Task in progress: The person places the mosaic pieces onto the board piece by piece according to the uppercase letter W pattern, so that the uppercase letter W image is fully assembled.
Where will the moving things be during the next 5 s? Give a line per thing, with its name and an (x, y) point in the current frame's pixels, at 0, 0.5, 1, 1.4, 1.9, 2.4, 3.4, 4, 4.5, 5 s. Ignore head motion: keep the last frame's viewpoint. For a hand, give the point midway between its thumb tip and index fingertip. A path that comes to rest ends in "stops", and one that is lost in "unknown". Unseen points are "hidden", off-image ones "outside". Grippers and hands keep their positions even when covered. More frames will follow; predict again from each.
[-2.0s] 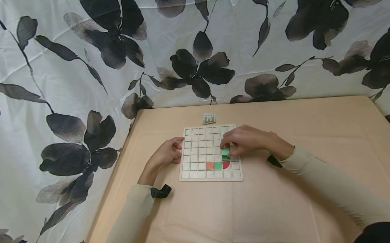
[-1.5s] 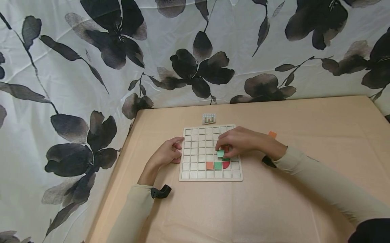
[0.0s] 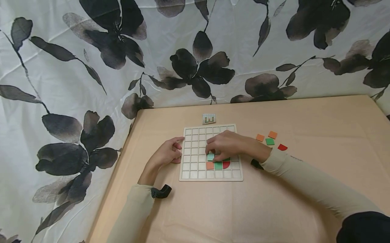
right hand: (209, 159) (208, 160) (211, 158) (218, 156) (230, 152) (244, 145) (259, 143) (261, 140) stops

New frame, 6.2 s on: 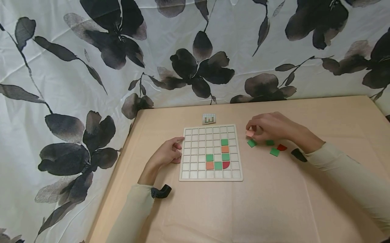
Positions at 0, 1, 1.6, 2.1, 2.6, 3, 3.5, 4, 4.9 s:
orange square tile: (250, 133) (234, 136) (226, 141) (221, 144) (217, 145) (214, 147) (211, 148) (210, 149) (208, 151)
right hand: (250, 135) (235, 137) (226, 141) (220, 145) (216, 147) (213, 148) (212, 148) stops

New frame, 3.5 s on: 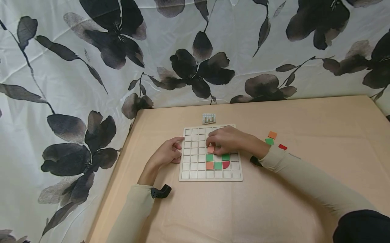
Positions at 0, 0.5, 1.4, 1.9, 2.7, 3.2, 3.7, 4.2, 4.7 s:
right hand: (211, 149) (209, 150) (209, 149) (218, 150) (241, 145) (257, 143) (269, 139) (272, 140) (272, 140)

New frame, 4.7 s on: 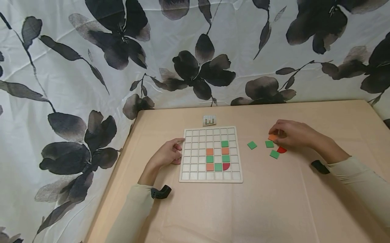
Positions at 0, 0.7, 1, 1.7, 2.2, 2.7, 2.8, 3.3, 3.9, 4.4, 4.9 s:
orange square tile: (273, 138) (273, 138) (272, 137) (269, 135) (259, 135) (244, 136) (242, 137) (230, 138) (219, 142) (209, 145) (202, 148)
right hand: (273, 139) (275, 140) (275, 139) (271, 138) (260, 137) (245, 137) (242, 137) (230, 139) (219, 143) (208, 146) (200, 149)

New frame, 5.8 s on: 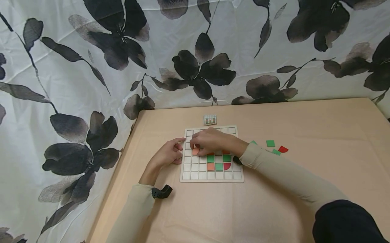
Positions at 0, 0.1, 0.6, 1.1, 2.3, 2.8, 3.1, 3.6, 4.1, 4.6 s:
right hand: (195, 152) (195, 153) (197, 152) (207, 148) (243, 144) (254, 144) stops

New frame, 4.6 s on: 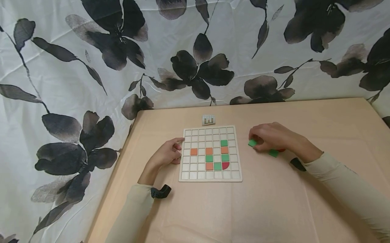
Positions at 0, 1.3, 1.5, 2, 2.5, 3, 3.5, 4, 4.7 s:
green square tile: (252, 143) (246, 140) (243, 141) (238, 142) (233, 143) (223, 148) (214, 154) (209, 158) (204, 164)
right hand: (253, 146) (246, 142) (244, 142) (238, 143) (232, 144) (222, 150) (213, 156) (209, 160) (202, 166)

